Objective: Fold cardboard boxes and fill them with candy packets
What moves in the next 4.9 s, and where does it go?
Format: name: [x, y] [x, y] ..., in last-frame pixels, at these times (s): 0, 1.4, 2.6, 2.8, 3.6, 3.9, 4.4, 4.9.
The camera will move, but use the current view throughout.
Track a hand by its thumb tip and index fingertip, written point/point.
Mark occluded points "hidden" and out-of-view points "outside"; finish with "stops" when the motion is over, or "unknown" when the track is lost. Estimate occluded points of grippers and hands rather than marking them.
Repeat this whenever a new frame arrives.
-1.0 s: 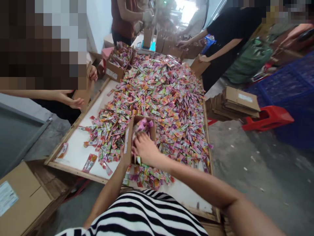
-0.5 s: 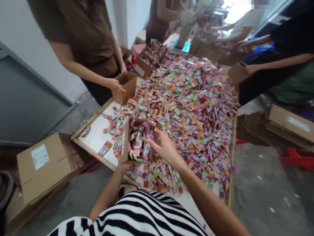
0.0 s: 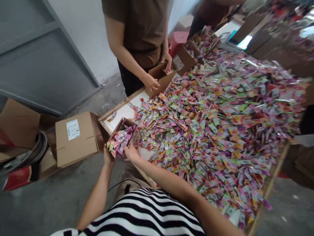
small cardboard box: [122, 138] [125, 129] hidden hidden [130, 131] stops
small cardboard box: hidden hidden outside outside outside [226, 220] [193, 198] [200, 197]
right hand: [126, 145]/[127, 144] [137, 127]/[137, 126] outside unknown

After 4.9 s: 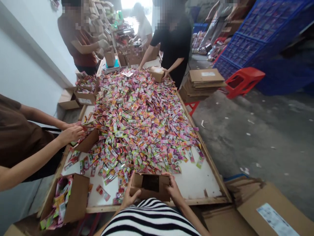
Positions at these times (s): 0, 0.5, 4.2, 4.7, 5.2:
small cardboard box: [151, 186] [149, 187] [106, 151] [116, 150] [118, 150]
handful of candy packets: hidden hidden [147, 130] [146, 116] [122, 136]
left hand: [141, 187]/[137, 172] [138, 183]/[138, 182] [102, 163]/[110, 154] [107, 160]/[112, 153] [106, 158]/[114, 152]
right hand: [162, 182]/[161, 176] [164, 192]/[162, 182] [151, 132]/[145, 130] [145, 123]/[145, 124] [120, 145]/[120, 138]

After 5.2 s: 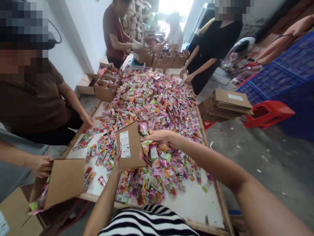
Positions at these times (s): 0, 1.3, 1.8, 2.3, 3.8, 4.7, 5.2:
small cardboard box: [132, 146] [113, 156] [99, 174] [84, 185] hidden [108, 96] [108, 96]
small cardboard box: hidden hidden hidden hidden outside [195, 206] [150, 200]
left hand: [120, 150]/[126, 146] [98, 169]/[106, 164] unknown
right hand: [143, 143]/[142, 136] [117, 149]/[116, 137] [92, 191]/[91, 172] [77, 213]/[77, 204] outside [220, 192]/[208, 181] [163, 199]/[163, 193]

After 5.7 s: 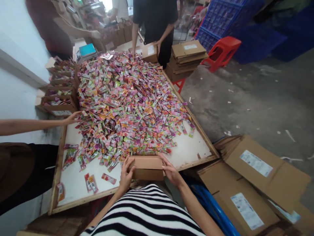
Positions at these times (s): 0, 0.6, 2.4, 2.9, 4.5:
small cardboard box: [146, 168] [150, 165] [106, 135] [99, 146] [107, 142]
left hand: [133, 165]/[133, 159] [146, 180]/[150, 161] [100, 148]/[107, 140] [92, 164]/[100, 158] [98, 155]/[103, 149]
right hand: [160, 167]/[156, 159] [160, 156]/[162, 151] [113, 107]/[113, 104] [143, 150]/[135, 141] unknown

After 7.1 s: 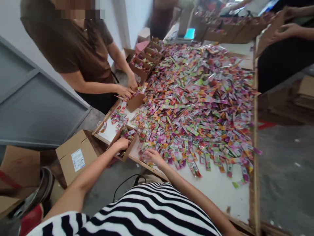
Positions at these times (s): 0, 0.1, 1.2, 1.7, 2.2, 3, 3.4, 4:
small cardboard box: hidden hidden hidden hidden [231, 179] [185, 171] [186, 172] [184, 169]
left hand: [132, 142]/[130, 143] [132, 137]/[131, 139] outside [248, 196]/[237, 182] [212, 184]/[222, 171] [177, 177]/[179, 172] [175, 163]/[174, 160] [180, 176]/[193, 166]
right hand: [145, 152]/[144, 150] [171, 159]/[169, 158] unknown

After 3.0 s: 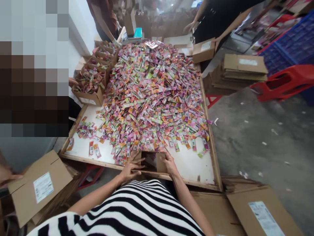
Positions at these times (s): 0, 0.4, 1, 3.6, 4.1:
small cardboard box: [150, 163] [150, 164] [151, 162] [151, 139] [152, 139]
left hand: [142, 172]/[144, 166] [139, 159]/[140, 156] [146, 170]/[155, 156] [149, 144]/[154, 141] [149, 141]/[150, 134]
right hand: [160, 158]/[160, 155] [163, 166]/[161, 162] [162, 155]/[165, 152] [161, 140]/[160, 142] [172, 134]/[176, 128]

